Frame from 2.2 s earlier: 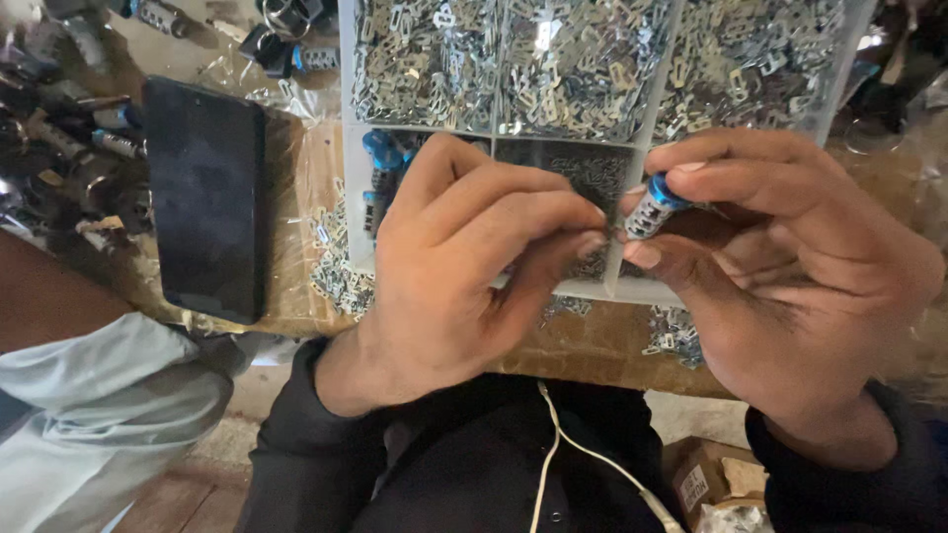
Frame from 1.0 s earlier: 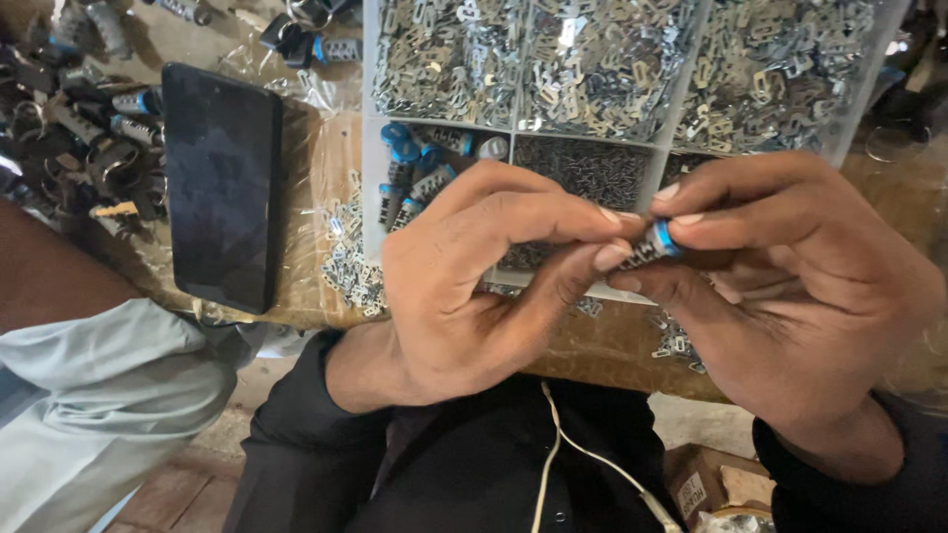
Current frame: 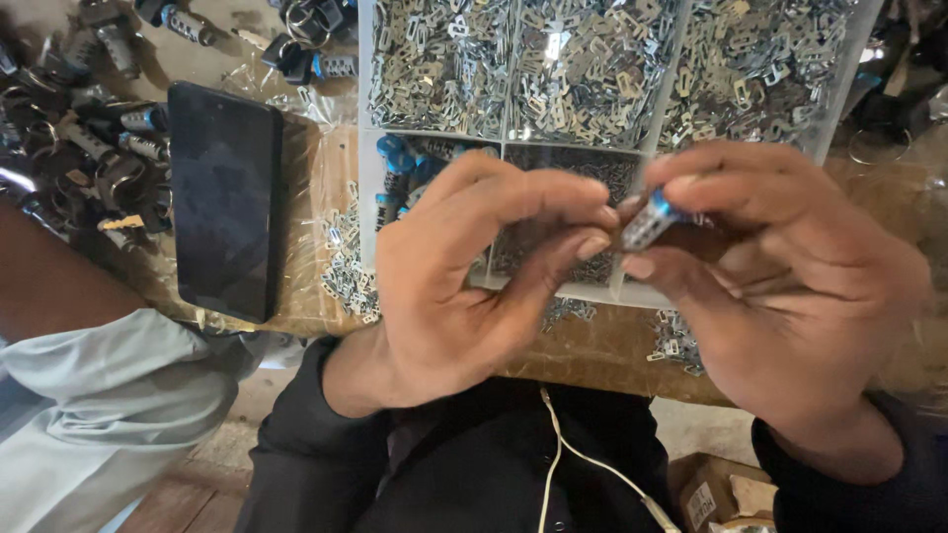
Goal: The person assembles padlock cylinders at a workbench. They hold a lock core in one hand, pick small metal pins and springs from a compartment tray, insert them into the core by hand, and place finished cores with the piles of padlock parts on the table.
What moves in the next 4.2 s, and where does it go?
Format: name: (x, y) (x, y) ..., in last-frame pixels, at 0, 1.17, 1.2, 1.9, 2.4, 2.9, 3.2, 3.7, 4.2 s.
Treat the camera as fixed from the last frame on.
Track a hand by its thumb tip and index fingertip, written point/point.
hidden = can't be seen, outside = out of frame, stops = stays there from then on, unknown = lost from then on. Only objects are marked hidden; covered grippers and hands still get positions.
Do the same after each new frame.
grey lock core with blue cap: (650, 221) (655, 209) (665, 200) (635, 244) (659, 207) (640, 247) (636, 253) (570, 252) (621, 174)
left hand: (585, 242)/(578, 192) (585, 240)/(580, 202) (575, 236)/(573, 198) (598, 250)/(592, 227) (593, 219)/(605, 187) (602, 243)/(562, 200) (608, 245)/(563, 221) (542, 261)/(512, 248) (529, 191)/(527, 172)
right hand: (640, 248)/(672, 191) (642, 233)/(668, 180) (650, 225)/(682, 168) (632, 258)/(659, 219) (638, 239)/(681, 191) (631, 254)/(667, 221) (627, 258)/(666, 231) (581, 275)/(613, 260) (609, 212)/(645, 144)

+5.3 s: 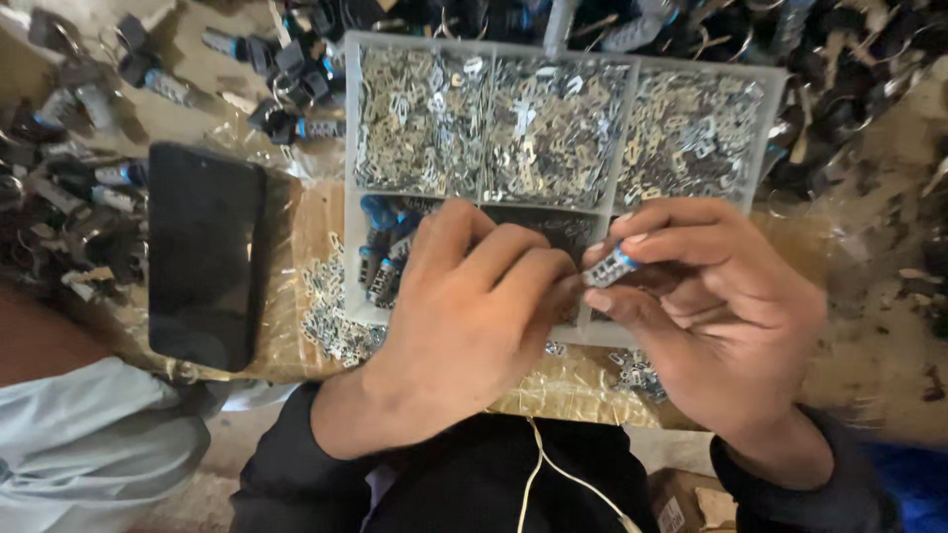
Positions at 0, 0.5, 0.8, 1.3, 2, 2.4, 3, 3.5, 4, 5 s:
grey lock core with blue cap: (610, 266) (604, 288) (601, 298) (614, 266) (624, 251) (620, 254) (614, 264) (610, 266) (612, 261) (589, 288)
left hand: (563, 289)/(558, 268) (570, 292)/(571, 276) (580, 303)/(567, 282) (556, 266)/(557, 247) (564, 268)/(559, 255) (569, 273)/(571, 256) (575, 262)/(566, 246) (544, 277)/(559, 260) (567, 283)/(546, 271) (560, 303)/(558, 288)
right hand: (601, 292)/(631, 249) (603, 299)/(632, 267) (589, 306)/(623, 286) (602, 286)/(633, 251) (608, 274)/(641, 229) (609, 275)/(637, 232) (601, 283)/(631, 243) (604, 290)/(627, 248) (601, 279)/(633, 242) (600, 292)/(604, 268)

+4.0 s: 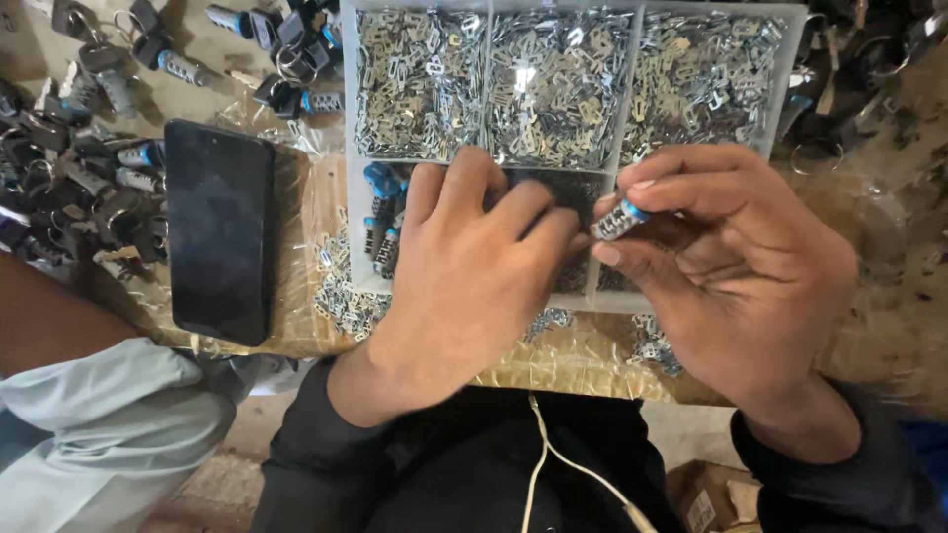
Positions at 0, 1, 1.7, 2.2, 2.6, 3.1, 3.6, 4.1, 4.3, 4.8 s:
grey lock core with blue cap: (618, 221) (594, 250) (730, 335) (699, 477) (812, 454) (833, 414) (562, 457) (579, 432) (585, 433) (561, 447)
pair of black-headed keys on a ring: hidden hidden hidden hidden (675, 532) (728, 373) stops
left hand: (574, 251)/(552, 237) (565, 267)/(561, 250) (550, 301)/(570, 268) (895, 188)/(928, 173) (673, 525)/(696, 518) (568, 410)/(601, 410) (492, 418)/(509, 379) (488, 403)/(492, 392) (475, 382)/(477, 374) (539, 462)/(561, 455)
right hand: (607, 240)/(638, 199) (606, 253)/(608, 227) (737, 375)/(793, 320) (677, 496)/(727, 468) (787, 480)/(850, 468) (806, 442)/(902, 391) (561, 485)/(572, 433) (569, 459)/(591, 405) (572, 458)/(593, 411) (561, 469)/(562, 430)

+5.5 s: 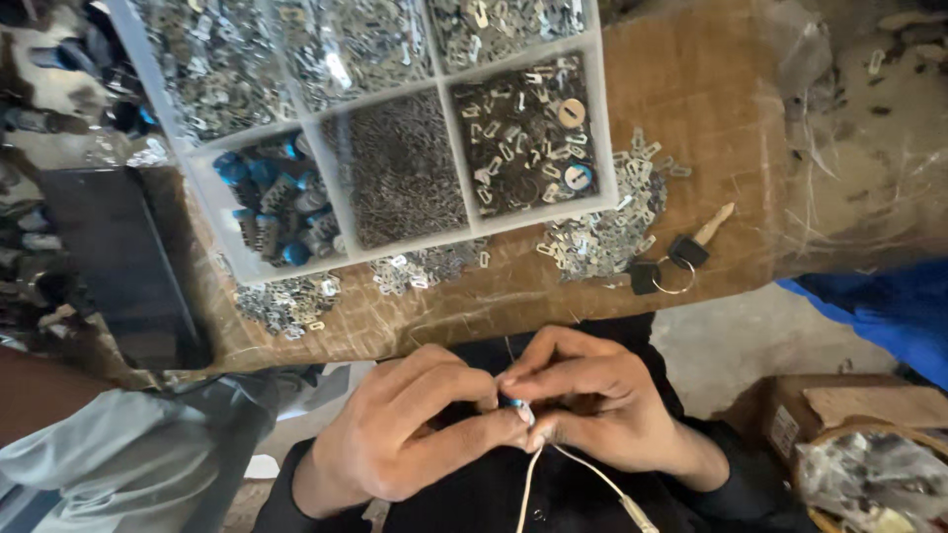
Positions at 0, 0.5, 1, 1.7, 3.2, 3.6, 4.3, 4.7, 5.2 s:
grey lock core with blue cap: (521, 410) (602, 382) (632, 402) (577, 379) (593, 388) (547, 373) (581, 377) (553, 375) (603, 355)
left hand: (505, 446)/(511, 423) (545, 324)/(538, 267) (532, 343)/(525, 294) (558, 387)/(558, 377) (504, 370)/(515, 343) (507, 409)/(507, 392) (487, 353)/(472, 302) (420, 368)/(417, 350) (418, 370)/(405, 364)
right hand: (532, 439)/(514, 399) (598, 419)/(603, 360) (618, 427)/(635, 374) (571, 409)/(580, 355) (588, 421)/(598, 372) (545, 409)/(545, 362) (576, 409)/(589, 358) (550, 399)/(555, 352) (589, 387)/(611, 340)

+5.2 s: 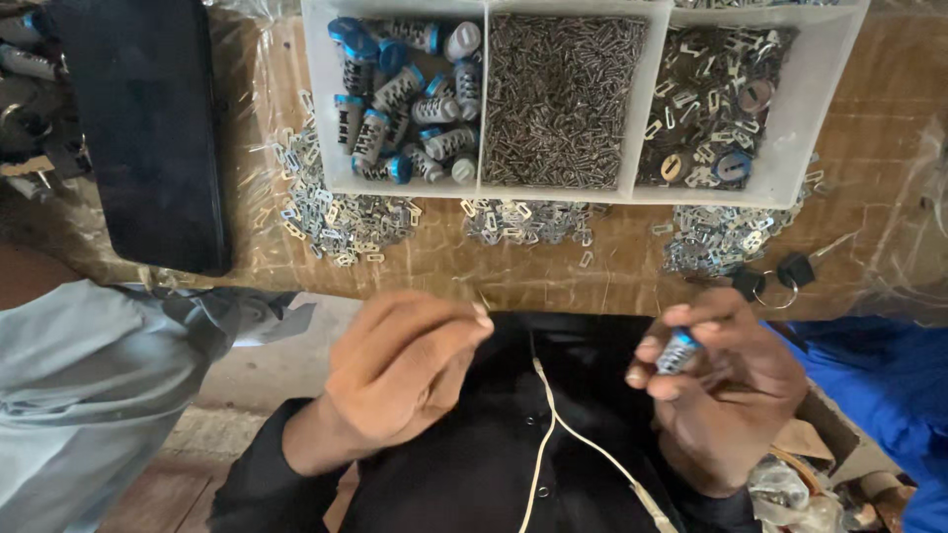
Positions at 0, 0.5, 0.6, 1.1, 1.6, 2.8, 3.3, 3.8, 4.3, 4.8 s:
grey lock core with blue cap: (677, 352) (789, 375) (776, 374) (697, 396) (607, 359) (618, 372) (599, 355) (541, 356) (583, 373) (562, 343)
left hand: (477, 330)/(480, 321) (536, 368)/(567, 346) (555, 356)/(581, 331) (542, 322)/(566, 291) (469, 371)/(487, 353) (477, 348)/(501, 325) (575, 392)/(593, 370) (456, 304)/(436, 248) (454, 298)/(423, 235) (430, 329)/(453, 300)
right hand: (650, 381)/(691, 340) (746, 396)/(813, 364) (745, 401)/(810, 376) (673, 423)/(715, 387) (594, 388)/(616, 341) (609, 404)/(629, 348) (595, 385)/(605, 334) (539, 382)/(542, 329) (573, 401)/(585, 349) (555, 374)/(571, 314)

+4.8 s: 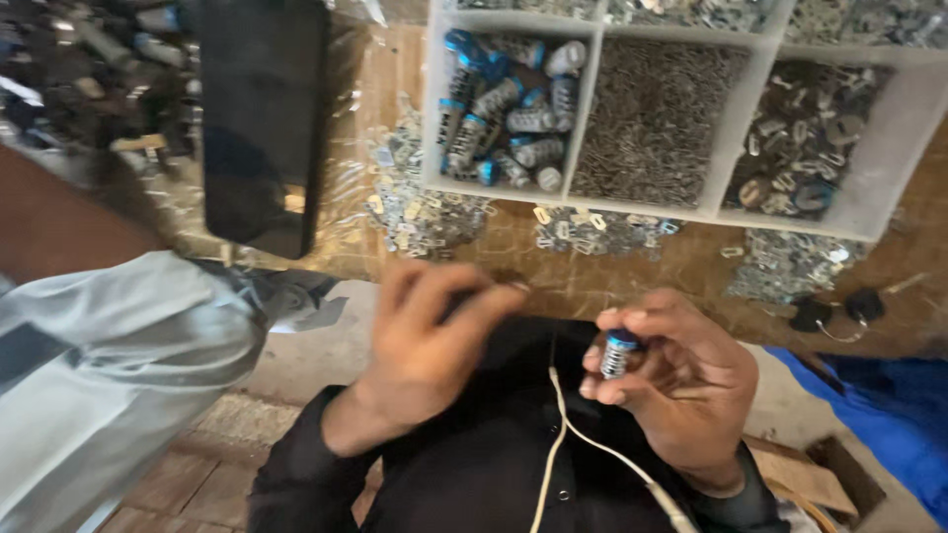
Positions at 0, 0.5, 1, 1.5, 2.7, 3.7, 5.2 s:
grey lock core with blue cap: (616, 355) (594, 388) (879, 424) (580, 384) hidden hidden hidden
pair of black-headed keys on a ring: (837, 315) (837, 315) (820, 325) (507, 420) hidden hidden hidden
grey lock core with blue cap: hidden hidden hidden hidden hidden (895, 140) (766, 166)
left hand: (486, 328)/(514, 302) (560, 401)/(596, 399) (758, 367)/(804, 337) (522, 412)/(542, 402) (501, 153)/(528, 104) (639, 171)/(662, 135) (730, 174)/(763, 126)
right hand: (606, 385)/(628, 327) (599, 412)/(608, 368) (877, 440)/(888, 411) (602, 390)/(600, 355) (734, 217)/(758, 154) (911, 140)/(914, 115) (717, 216)/(810, 140)

